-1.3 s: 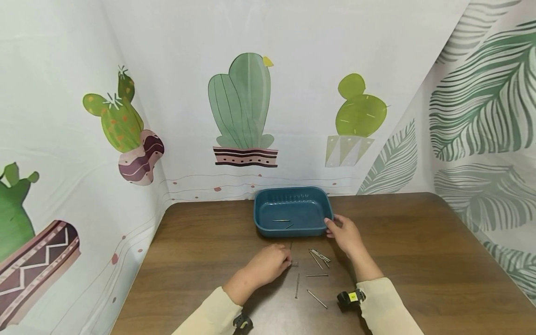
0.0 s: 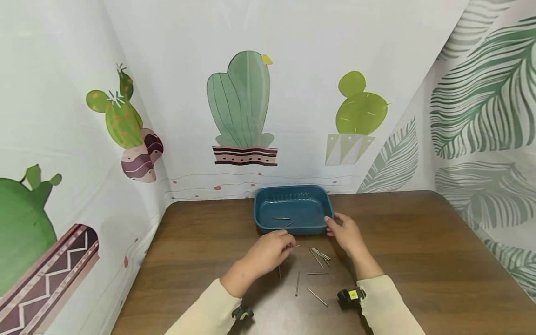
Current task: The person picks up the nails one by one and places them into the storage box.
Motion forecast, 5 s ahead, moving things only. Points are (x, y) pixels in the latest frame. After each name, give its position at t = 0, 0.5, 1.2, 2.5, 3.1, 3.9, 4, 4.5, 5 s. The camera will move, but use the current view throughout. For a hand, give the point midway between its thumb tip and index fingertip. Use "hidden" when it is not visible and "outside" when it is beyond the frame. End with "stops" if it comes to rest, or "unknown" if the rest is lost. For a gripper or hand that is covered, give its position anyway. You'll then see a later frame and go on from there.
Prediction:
steel nail: (296, 246) (296, 235) (294, 219) hidden hidden hidden hidden (280, 214) (280, 214)
left hand: (295, 249) (294, 238) (293, 220) (293, 199) (291, 203) (289, 219) (288, 224) (286, 243) (285, 252)

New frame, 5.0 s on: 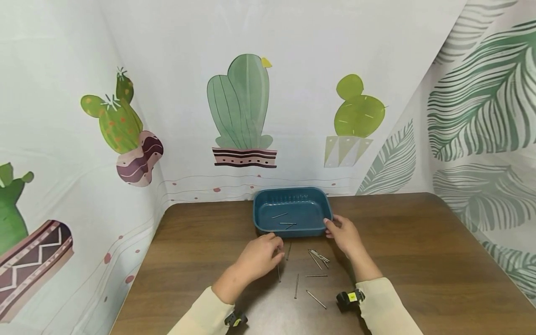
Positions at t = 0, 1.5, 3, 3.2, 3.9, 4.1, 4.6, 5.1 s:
steel nail: (279, 274) hidden (278, 267) (278, 267) (280, 263) (281, 260) (282, 251) (284, 236)
left hand: (284, 254) (278, 270) (276, 268) (275, 267) (276, 265) (277, 262) (277, 253) (281, 239)

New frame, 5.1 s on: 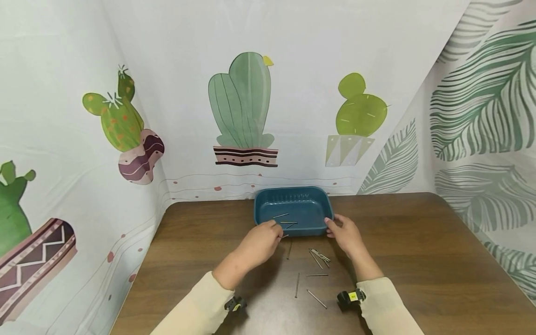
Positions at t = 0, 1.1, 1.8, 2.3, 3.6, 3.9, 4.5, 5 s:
steel nail: (285, 235) (286, 213) hidden hidden hidden hidden (320, 224) (320, 224)
left hand: (282, 238) (285, 214) (285, 206) (286, 205) (291, 215) (294, 222) (294, 243) (292, 252)

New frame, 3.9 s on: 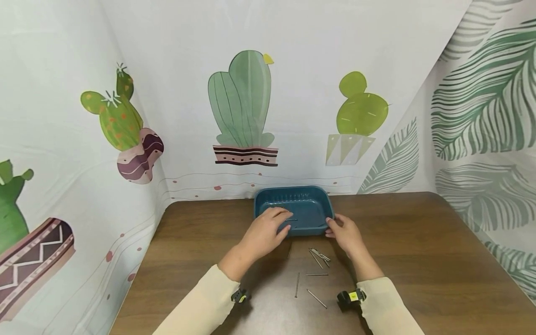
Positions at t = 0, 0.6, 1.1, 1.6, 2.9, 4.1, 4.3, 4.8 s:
steel nail: (290, 250) hidden hidden hidden (295, 254) (299, 250) (300, 247) (299, 239)
left hand: (294, 221) (294, 242) (292, 252) (291, 257) (287, 255) (292, 253) (292, 251) (292, 241)

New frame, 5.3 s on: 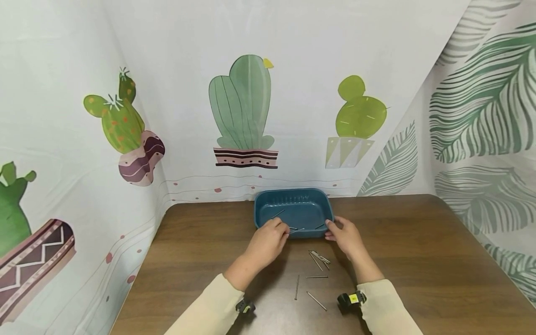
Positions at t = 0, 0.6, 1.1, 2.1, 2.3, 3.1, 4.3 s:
steel nail: (297, 230) (290, 219) (286, 211) hidden hidden hidden (279, 210)
left hand: (289, 234) (283, 223) (279, 216) (277, 203) (279, 206) (283, 220) (295, 281)

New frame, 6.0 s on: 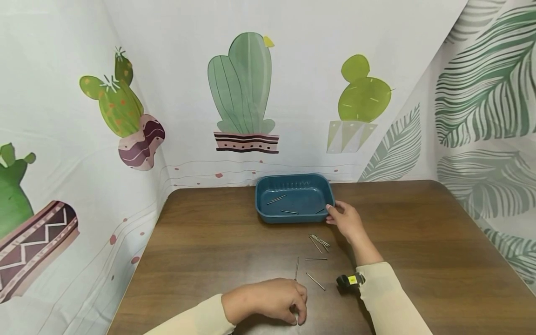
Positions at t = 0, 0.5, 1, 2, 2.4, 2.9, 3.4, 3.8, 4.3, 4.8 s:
steel nail: (296, 269) (296, 269) (296, 269) (297, 268) (298, 267) (300, 264) (297, 265) (298, 263) (297, 253) (295, 232)
steel nail: (317, 260) (317, 260) (317, 260) (317, 260) (317, 260) (317, 262) (320, 275) stops
left hand: (300, 326) (300, 334) (301, 330) (305, 282) (301, 271) (293, 267) (290, 267) (289, 266) (289, 259) (289, 238)

